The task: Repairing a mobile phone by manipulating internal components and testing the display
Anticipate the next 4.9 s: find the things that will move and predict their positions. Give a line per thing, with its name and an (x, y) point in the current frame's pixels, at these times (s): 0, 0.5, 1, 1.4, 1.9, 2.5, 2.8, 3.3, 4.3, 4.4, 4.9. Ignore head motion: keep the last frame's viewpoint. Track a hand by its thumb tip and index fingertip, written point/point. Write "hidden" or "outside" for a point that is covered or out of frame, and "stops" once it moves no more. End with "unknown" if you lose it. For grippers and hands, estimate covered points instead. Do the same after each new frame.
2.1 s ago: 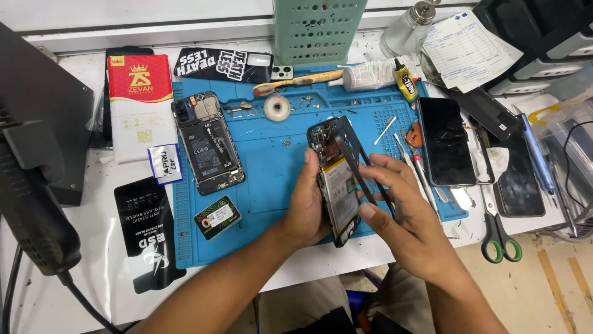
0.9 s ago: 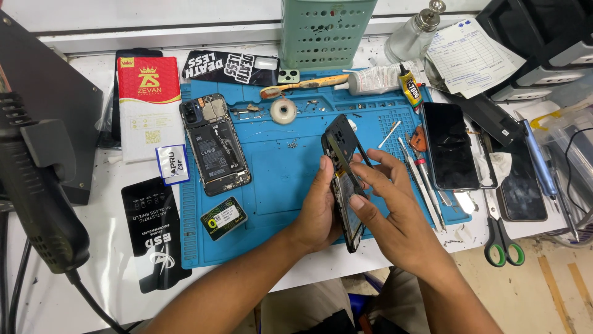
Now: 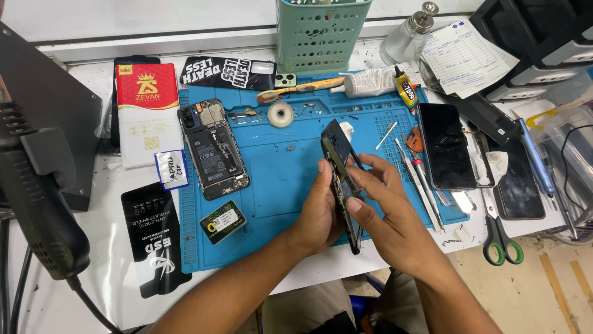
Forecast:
black smartphone with yellow-edged battery: (343, 191) (343, 188) (339, 181) (340, 181) (313, 160) (308, 163) (310, 165) (317, 169) (322, 171) (324, 172) (330, 180)
left hand: (321, 162)/(367, 160) (323, 165)/(359, 155) (307, 163)/(350, 157) (334, 168)/(357, 163) (292, 143)/(331, 130) (285, 147)/(331, 132) (286, 149)/(333, 136) (296, 151)/(347, 144) (300, 146)/(355, 147) (301, 145)/(355, 149) (308, 150)/(368, 159)
right hand: (352, 202)/(344, 169) (350, 208)/(342, 174) (343, 207)/(348, 169) (339, 214)/(356, 174) (358, 222)/(356, 196) (333, 228)/(322, 225) (340, 224)/(322, 229) (338, 228)/(345, 196) (363, 218)/(354, 234) (365, 218)/(366, 239) (367, 216)/(362, 239)

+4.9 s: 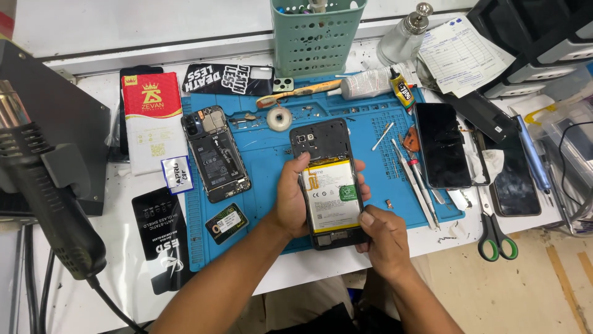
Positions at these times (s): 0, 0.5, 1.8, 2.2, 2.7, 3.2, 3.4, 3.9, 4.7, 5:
black smartphone with yellow-edged battery: (329, 184) (351, 208) (352, 222) (353, 218) (352, 216) (351, 211) (350, 210) (347, 203) (346, 216) (346, 221)
left hand: (306, 157)/(364, 163) (347, 190)/(387, 202) (355, 187)/(393, 217) (349, 182)/(370, 211) (352, 176)/(359, 199) (347, 173)/(354, 193) (349, 171)/(356, 193) (341, 164)/(349, 186) (350, 180)/(376, 211) (357, 187)/(374, 221)
right hand: (365, 216)/(361, 238) (396, 169)/(374, 167) (395, 184)/(376, 182) (393, 189)/(374, 194) (387, 198)/(387, 215) (377, 211)/(380, 226) (376, 212)/(380, 226) (370, 221)/(373, 235) (426, 166)/(407, 174) (368, 164)/(351, 178)

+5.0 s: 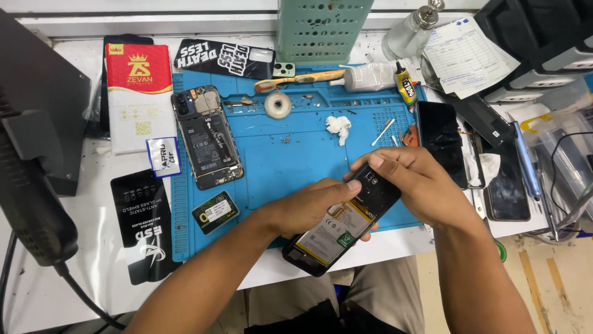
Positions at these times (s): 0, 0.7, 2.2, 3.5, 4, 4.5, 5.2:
black smartphone with yellow-edged battery: (344, 217) (344, 219) (391, 183) (400, 176) (412, 179) (433, 188) (437, 190)
left hand: (359, 183)/(372, 220) (358, 183)/(378, 219) (367, 196)/(372, 184) (352, 179)/(364, 168) (354, 181)/(379, 168) (375, 212)/(384, 168) (371, 210)/(369, 203)
right hand: (372, 159)/(351, 172) (394, 172)/(370, 184) (403, 182)/(406, 171) (440, 158)/(430, 161) (452, 171)/(453, 168) (472, 204)/(486, 194) (478, 180)/(488, 169)

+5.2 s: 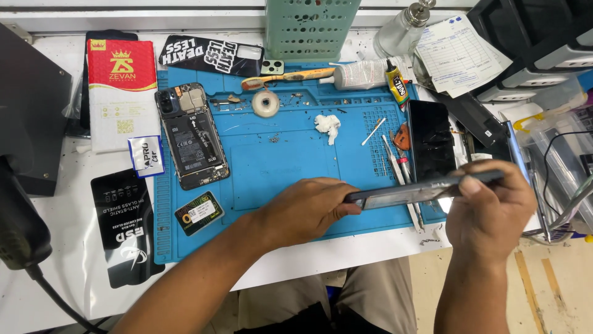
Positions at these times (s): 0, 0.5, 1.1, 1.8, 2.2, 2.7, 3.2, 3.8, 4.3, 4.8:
black smartphone with yellow-edged battery: (423, 190) (398, 172) (365, 192) (362, 165) (366, 172) (365, 171) (370, 163) (372, 166) (373, 168) (375, 163)
left hand: (355, 210)/(354, 204) (351, 203)/(333, 201) (360, 230)/(371, 230) (360, 218)/(360, 165) (365, 221)/(362, 174) (364, 220)/(345, 164) (362, 217)/(340, 148) (363, 215)/(340, 148) (365, 219)/(338, 149) (376, 238)/(332, 148)
right hand: (465, 180)/(475, 168) (436, 141)/(437, 145) (372, 159)/(380, 135) (367, 186)/(410, 138) (368, 186)/(373, 168) (371, 183)/(374, 168) (372, 191)/(360, 148) (374, 194)/(357, 151) (373, 196)/(353, 152) (403, 171)/(371, 148)

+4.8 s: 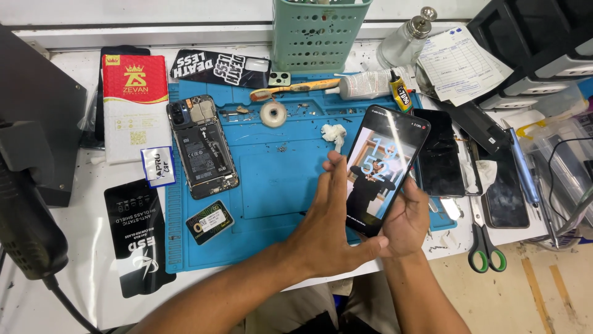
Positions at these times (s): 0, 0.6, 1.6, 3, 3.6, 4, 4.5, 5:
black smartphone with yellow-edged battery: (382, 171) (386, 171) (389, 177) (368, 197) (370, 201) (372, 202) stops
left hand: (385, 244)/(340, 157) (381, 238)/(344, 163) (382, 240)/(350, 167) (353, 204)/(346, 135) (353, 207)/(347, 138) (357, 205)/(348, 134) (353, 199)/(347, 135) (359, 206)/(349, 137)
right hand: (409, 178)/(377, 156) (411, 188)/(375, 156) (413, 195)/(382, 162) (394, 209)/(343, 191) (399, 211)/(344, 195) (395, 216)/(353, 190) (401, 219)/(355, 194) (399, 222)/(354, 198)

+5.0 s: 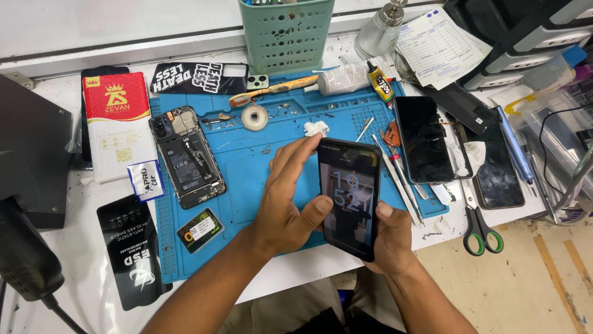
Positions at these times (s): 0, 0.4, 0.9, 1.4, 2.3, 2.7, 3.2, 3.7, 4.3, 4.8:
black smartphone with yellow-edged battery: (349, 199) (345, 198) (337, 198) (335, 201) (333, 200) (333, 200) (330, 190) (318, 190) (316, 182) (306, 178)
left hand: (329, 200)/(318, 133) (330, 187)/(313, 128) (363, 231)/(307, 135) (363, 230)/(304, 139) (358, 226)/(302, 140) (358, 229)/(304, 141) (359, 221)/(294, 138) (320, 206)/(343, 158) (315, 192)/(340, 159) (285, 165)/(335, 155)
right hand: (381, 212)/(335, 193) (380, 201)/(333, 189) (370, 201)/(340, 195) (364, 204)/(334, 210) (365, 200)/(334, 203) (365, 201)/(328, 200) (358, 187)/(320, 183) (336, 212)/(334, 173) (337, 236)/(343, 183) (289, 259)/(327, 199)

